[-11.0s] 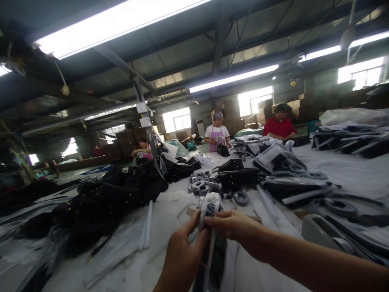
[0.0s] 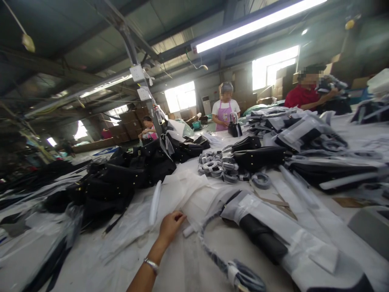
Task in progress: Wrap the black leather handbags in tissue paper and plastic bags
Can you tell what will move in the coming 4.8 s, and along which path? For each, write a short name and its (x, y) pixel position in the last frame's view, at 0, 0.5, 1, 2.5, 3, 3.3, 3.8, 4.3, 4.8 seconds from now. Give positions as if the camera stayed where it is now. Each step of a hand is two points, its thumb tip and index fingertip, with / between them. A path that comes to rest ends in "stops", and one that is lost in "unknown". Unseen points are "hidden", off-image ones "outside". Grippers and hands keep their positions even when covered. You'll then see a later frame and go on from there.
brown hang tag with string: hidden hidden (218, 238) (247, 275) (255, 267) (271, 286) (282, 277) (269, 285) (269, 287)
left hand: (186, 216)/(184, 218) (197, 230)/(196, 234) (192, 201)/(190, 199) (236, 210)/(232, 207) (238, 217)/(235, 214) (232, 216)/(229, 213) (217, 227)/(215, 225) (267, 280)/(263, 276) (262, 277)/(262, 281)

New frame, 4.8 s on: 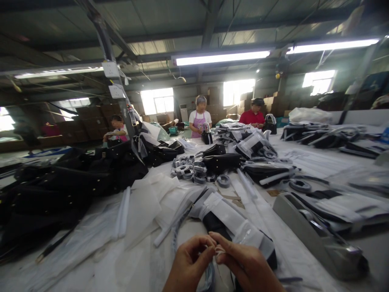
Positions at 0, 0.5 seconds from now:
left hand: (213, 247)/(214, 252) (218, 253)/(216, 255)

